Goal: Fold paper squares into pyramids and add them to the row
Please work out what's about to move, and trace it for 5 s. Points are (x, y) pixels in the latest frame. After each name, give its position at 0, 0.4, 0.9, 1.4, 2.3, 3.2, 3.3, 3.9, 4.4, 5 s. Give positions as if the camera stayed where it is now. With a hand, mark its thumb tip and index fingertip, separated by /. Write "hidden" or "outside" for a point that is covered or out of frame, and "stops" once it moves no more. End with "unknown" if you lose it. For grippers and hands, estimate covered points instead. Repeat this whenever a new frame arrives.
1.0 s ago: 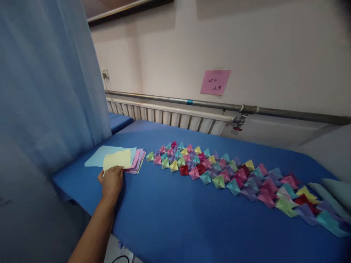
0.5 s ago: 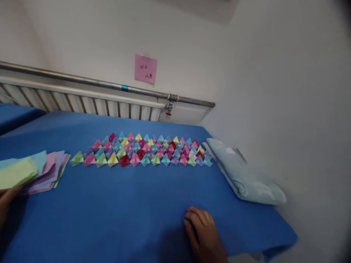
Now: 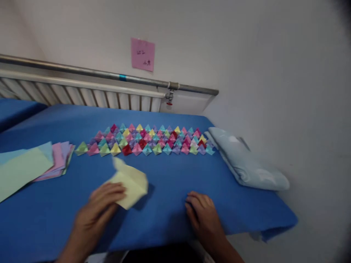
pale yellow paper square: (107, 197) (144, 206) (154, 205) (163, 207) (160, 203) (160, 202) (161, 201) (158, 198) stops
right hand: (186, 202)/(182, 201) (183, 206)/(180, 201) (174, 218)/(165, 222) (183, 219)/(178, 211) (177, 203)/(171, 184) (181, 209)/(175, 207) (181, 205)/(175, 202) (178, 197)/(178, 199) (178, 197)/(178, 198) (179, 200)/(175, 202)

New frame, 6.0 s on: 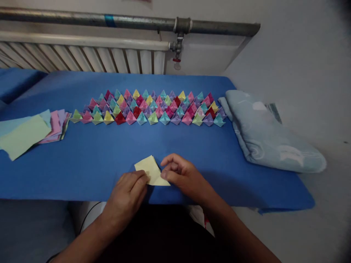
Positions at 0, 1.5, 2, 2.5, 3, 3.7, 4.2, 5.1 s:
pale yellow paper square: (151, 172) (156, 180) (156, 178) (155, 175) (154, 172) (153, 172) (151, 175) (149, 154)
left hand: (143, 182)/(150, 177) (146, 180)/(154, 179) (150, 187)/(153, 185) (151, 186)/(154, 183) (150, 180)/(151, 181) (144, 187)/(160, 180) (135, 195)/(151, 186) (147, 165)/(146, 170)
right hand: (164, 173)/(162, 166) (170, 177)/(157, 163) (175, 177)/(168, 178) (174, 178)/(170, 179) (173, 174)/(172, 179) (173, 176)/(167, 173) (166, 179)/(166, 183) (161, 163)/(165, 168)

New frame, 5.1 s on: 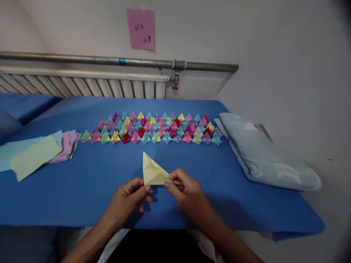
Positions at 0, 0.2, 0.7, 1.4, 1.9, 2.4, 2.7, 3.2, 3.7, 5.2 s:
pale yellow paper square: (155, 173) (154, 157) (163, 134) (164, 149) (164, 153) (163, 156) (163, 157) (163, 150) stops
left hand: (153, 184)/(151, 190) (150, 167)/(149, 168) (156, 137)/(156, 143) (157, 148)/(155, 154) (157, 151)/(155, 156) (158, 150)/(155, 156) (157, 148)/(155, 153) (156, 148)/(160, 145) (157, 148)/(157, 143) (154, 149)/(158, 147)
right hand: (167, 182)/(171, 188) (168, 166)/(170, 173) (178, 128)/(175, 126) (170, 142)/(166, 145) (165, 152)/(163, 150) (161, 154)/(159, 156) (158, 153)/(157, 155) (160, 145)/(158, 145) (160, 145)/(158, 146) (162, 150)/(158, 141)

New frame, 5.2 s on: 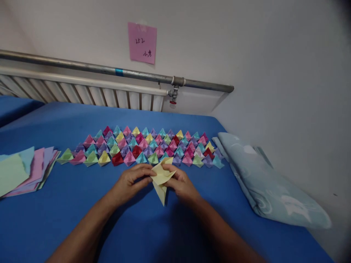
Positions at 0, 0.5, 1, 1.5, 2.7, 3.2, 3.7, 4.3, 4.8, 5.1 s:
pale yellow paper square: (162, 179) (160, 181) (157, 181) (156, 181) (153, 177) (151, 181) (154, 184) (152, 184) (152, 181) (153, 179)
left hand: (151, 179)/(156, 175) (150, 179)/(153, 180) (151, 175)/(151, 176) (153, 177)/(152, 169) (153, 173)/(148, 175) (148, 175)/(146, 174) (151, 177)/(150, 176) (149, 180)/(151, 170) (148, 177)/(149, 169) (150, 178)/(148, 166)
right hand: (161, 182)/(156, 168) (160, 178)/(159, 178) (154, 183)/(151, 180) (151, 184)/(148, 181) (148, 188)/(146, 180) (152, 183)/(154, 184) (160, 175)/(155, 161) (156, 180)/(152, 181) (161, 176)/(153, 173) (164, 175)/(152, 169)

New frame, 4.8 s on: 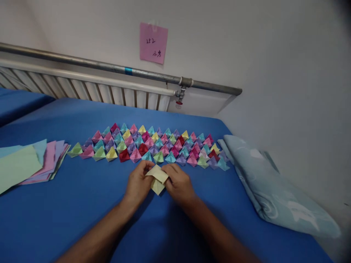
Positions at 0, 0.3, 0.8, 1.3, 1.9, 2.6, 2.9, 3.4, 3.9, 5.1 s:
pale yellow paper square: (158, 179) (160, 177) (163, 172) (158, 175) (161, 181) (159, 186) (162, 180) (161, 187) (151, 230) (150, 233)
left hand: (154, 175)/(155, 167) (156, 175)/(155, 164) (156, 169)/(158, 158) (157, 165)/(153, 169) (162, 169)/(156, 176) (161, 168)/(155, 176) (161, 170)/(152, 180) (162, 181)/(147, 187) (137, 226)/(144, 221) (139, 233)/(140, 232)
right hand: (167, 174)/(159, 171) (169, 174)/(158, 167) (173, 170)/(163, 164) (171, 172)/(162, 164) (163, 172)/(167, 179) (161, 175)/(166, 181) (165, 170)/(169, 177) (167, 185)/(166, 175) (157, 223)/(153, 223) (162, 232)/(158, 235)

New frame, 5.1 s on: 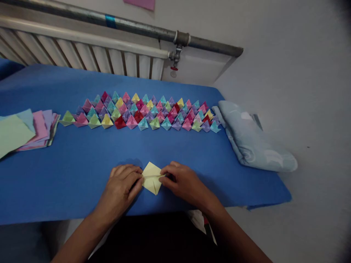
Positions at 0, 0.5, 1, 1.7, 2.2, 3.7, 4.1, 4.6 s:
left hand: (143, 178)/(144, 178) (142, 176)/(140, 179) (140, 174)/(145, 169) (141, 185)/(154, 180) (144, 185)/(149, 179) (141, 178)/(143, 179) (141, 175)/(140, 179) (142, 174)/(139, 178)
right hand: (163, 177)/(160, 179) (163, 170)/(165, 176) (163, 170)/(166, 174) (161, 180)/(152, 180) (154, 186)/(151, 180) (151, 178)/(152, 178) (152, 174)/(153, 176) (153, 171)/(154, 175)

